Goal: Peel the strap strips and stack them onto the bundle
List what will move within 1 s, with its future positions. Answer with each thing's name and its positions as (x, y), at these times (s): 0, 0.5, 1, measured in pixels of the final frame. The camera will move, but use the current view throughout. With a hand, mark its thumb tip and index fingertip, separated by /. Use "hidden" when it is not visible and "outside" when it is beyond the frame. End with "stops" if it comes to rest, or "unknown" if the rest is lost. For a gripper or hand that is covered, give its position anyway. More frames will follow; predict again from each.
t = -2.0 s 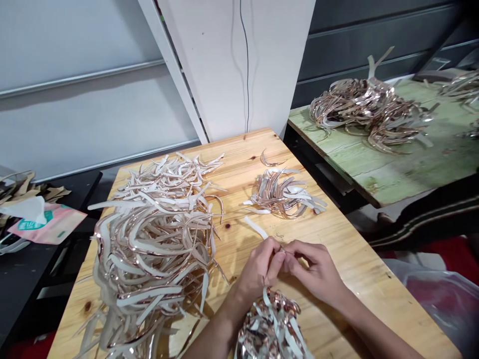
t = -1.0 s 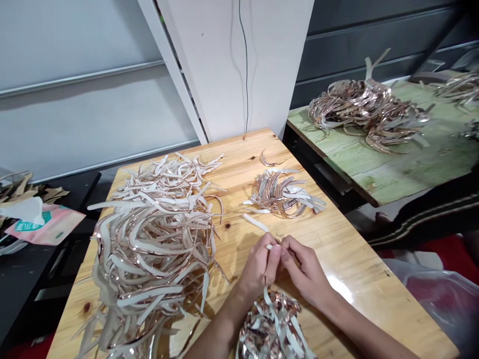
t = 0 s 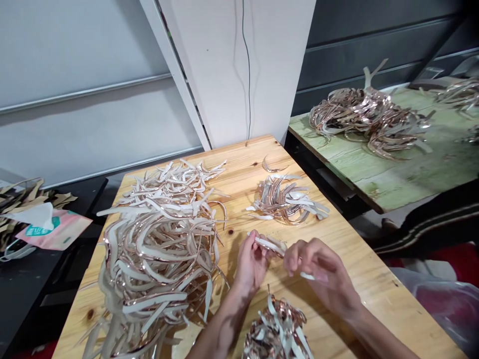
white and rose-gold strap strip: (272, 246) (276, 257) hidden
tight bundle of metallic straps: (275, 332) (267, 358) (264, 338)
left hand: (257, 231)/(256, 245) (255, 233)/(257, 255) (262, 268)/(251, 270)
right hand: (312, 275)/(305, 273) outside outside/(257, 326)

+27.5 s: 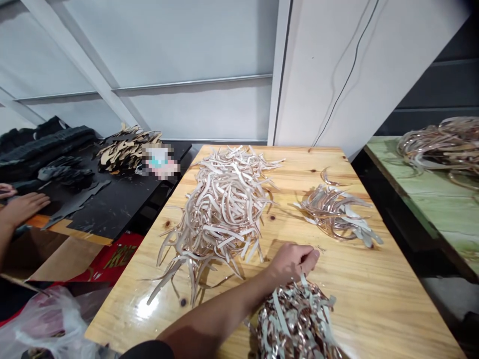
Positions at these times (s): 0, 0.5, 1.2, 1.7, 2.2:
white and rose-gold strap strip: hidden hidden hidden (359, 175) (306, 231)
left hand: (321, 253)/(314, 273) (322, 258)/(314, 275) (319, 252)/(311, 269) (309, 238)/(307, 252) (297, 229)/(302, 233)

